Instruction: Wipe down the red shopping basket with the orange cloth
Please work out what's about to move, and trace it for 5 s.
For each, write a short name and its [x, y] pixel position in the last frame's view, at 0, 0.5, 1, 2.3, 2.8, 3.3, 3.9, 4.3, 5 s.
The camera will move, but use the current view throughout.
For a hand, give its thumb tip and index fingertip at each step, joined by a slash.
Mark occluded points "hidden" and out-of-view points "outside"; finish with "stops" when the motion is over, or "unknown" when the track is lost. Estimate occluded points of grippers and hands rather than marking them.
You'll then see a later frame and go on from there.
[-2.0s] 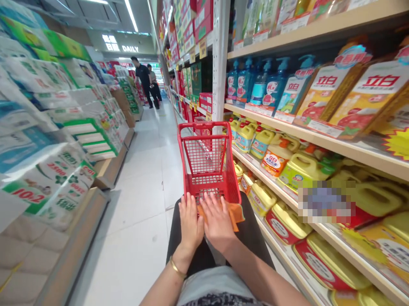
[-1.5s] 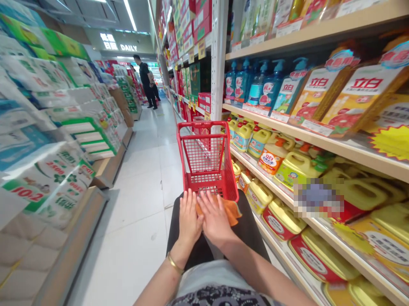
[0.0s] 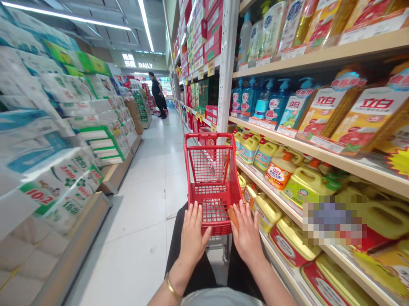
orange cloth: [235, 216] [227, 225] [239, 216] [234, 217] [235, 217] [239, 214] [236, 219] [231, 224] [241, 158]
left hand: [208, 223]/[201, 205] [199, 217]/[199, 200] [199, 216]/[201, 200] [199, 215]/[198, 198] [201, 216]/[202, 200] [201, 216]/[202, 200] [204, 218]/[200, 200] [203, 217]/[201, 200] [211, 204]/[211, 189]
right hand: [234, 220]/[234, 202] [216, 229]/[213, 209] [235, 219]/[233, 204] [224, 223]/[221, 206] [231, 222]/[226, 205] [237, 223]/[234, 204] [225, 227]/[220, 209] [221, 236]/[213, 216] [238, 164]/[237, 155]

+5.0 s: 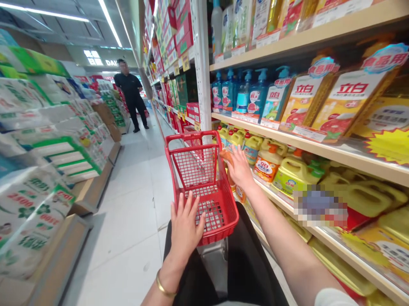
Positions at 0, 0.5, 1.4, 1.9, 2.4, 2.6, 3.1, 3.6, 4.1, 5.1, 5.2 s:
orange cloth: [228, 157] [228, 200] [227, 199] [222, 179] [227, 222] [225, 225] [217, 228] [215, 229] [223, 224] [225, 226] [225, 227]
left hand: [201, 212]/[200, 196] [205, 211]/[199, 195] [205, 212]/[197, 193] [207, 213]/[199, 194] [204, 218]/[200, 199] [199, 222]/[199, 204] [198, 243]/[194, 213] unknown
right hand: [226, 164]/[223, 154] [225, 211]/[220, 199] [228, 206]/[230, 186] [217, 189]/[227, 166] [213, 242]/[208, 217] [209, 235]/[205, 212] [196, 251]/[198, 215] [201, 244]/[195, 220] [209, 235]/[205, 213] [214, 223]/[212, 207] [213, 224]/[214, 204]

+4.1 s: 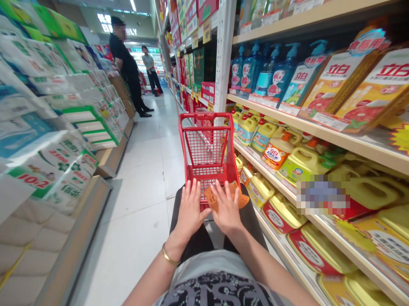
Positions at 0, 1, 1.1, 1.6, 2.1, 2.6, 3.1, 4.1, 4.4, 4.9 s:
right hand: [214, 204]/[212, 186] [219, 194]/[219, 181] [218, 195]/[221, 178] [210, 201]/[213, 186] [227, 194]/[223, 184] [230, 195]/[226, 186] [223, 198]/[236, 179] [216, 198]/[217, 185] [218, 197]/[225, 181] [222, 199]/[236, 178]

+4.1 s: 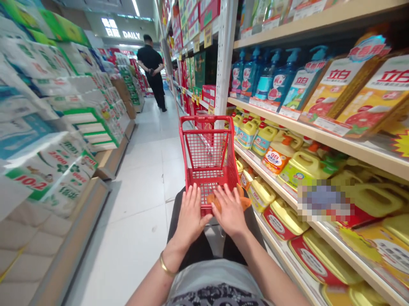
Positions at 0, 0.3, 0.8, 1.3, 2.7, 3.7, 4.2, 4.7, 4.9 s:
orange cloth: [231, 201] [233, 200] [227, 197] [232, 200] [226, 203] [229, 198] [237, 195] [238, 196] [231, 204]
left hand: [214, 215]/[201, 188] [214, 215]/[200, 187] [213, 217]/[200, 188] [206, 215]/[197, 188] [203, 208]/[200, 188] [211, 207]/[204, 184] [212, 208]/[204, 184] unknown
right hand: [214, 202]/[216, 189] [217, 202]/[224, 184] [221, 203]/[235, 182] [227, 202]/[226, 188] [206, 205]/[211, 186] [223, 197]/[225, 182] [232, 193]/[235, 180] [234, 193]/[235, 180] [211, 199]/[212, 183]

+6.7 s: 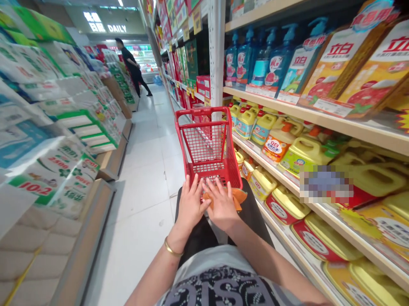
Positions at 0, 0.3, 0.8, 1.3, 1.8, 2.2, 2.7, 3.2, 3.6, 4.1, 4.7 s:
orange cloth: [226, 197] [238, 186] [242, 188] [239, 189] [233, 193] [233, 197] [227, 194] [231, 194] [234, 194] [245, 193] [243, 189]
left hand: [213, 197]/[205, 177] [213, 196]/[205, 177] [215, 199]/[206, 177] [214, 202]/[205, 177] [213, 198]/[204, 177] [212, 195]/[208, 187] [205, 190]/[201, 193] [210, 193]/[207, 187] [215, 196]/[212, 186] [220, 201]/[212, 179] [217, 205]/[204, 179]
right hand: [211, 198]/[207, 182] [234, 187]/[233, 174] [234, 187]/[234, 174] [230, 189]/[229, 177] [212, 192]/[212, 180] [218, 195]/[218, 194] [211, 196]/[212, 194] [216, 195]/[217, 195] [220, 195]/[221, 194] [243, 184]/[239, 174] [234, 187]/[232, 175]

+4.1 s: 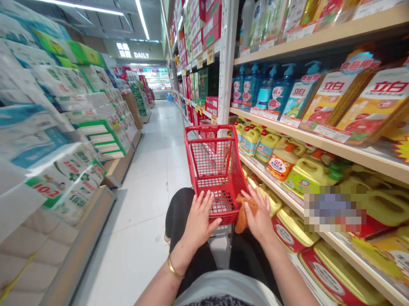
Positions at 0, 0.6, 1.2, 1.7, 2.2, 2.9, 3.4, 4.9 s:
orange cloth: [246, 212] [244, 208] [248, 201] [251, 207] [237, 209] [252, 202] [248, 201] [232, 213]
left hand: [221, 219]/[214, 194] [218, 223]/[206, 194] [218, 221]/[205, 194] [218, 223]/[205, 194] [218, 221]/[205, 194] [216, 213]/[209, 194] [213, 197]/[211, 185] [208, 196]/[207, 183]
right hand: [244, 202]/[240, 191] [235, 204]/[234, 192] [240, 202]/[240, 190] [241, 204]/[240, 192] [229, 209]/[226, 195] [243, 201]/[243, 188] [240, 201]/[239, 188] [219, 212]/[219, 195]

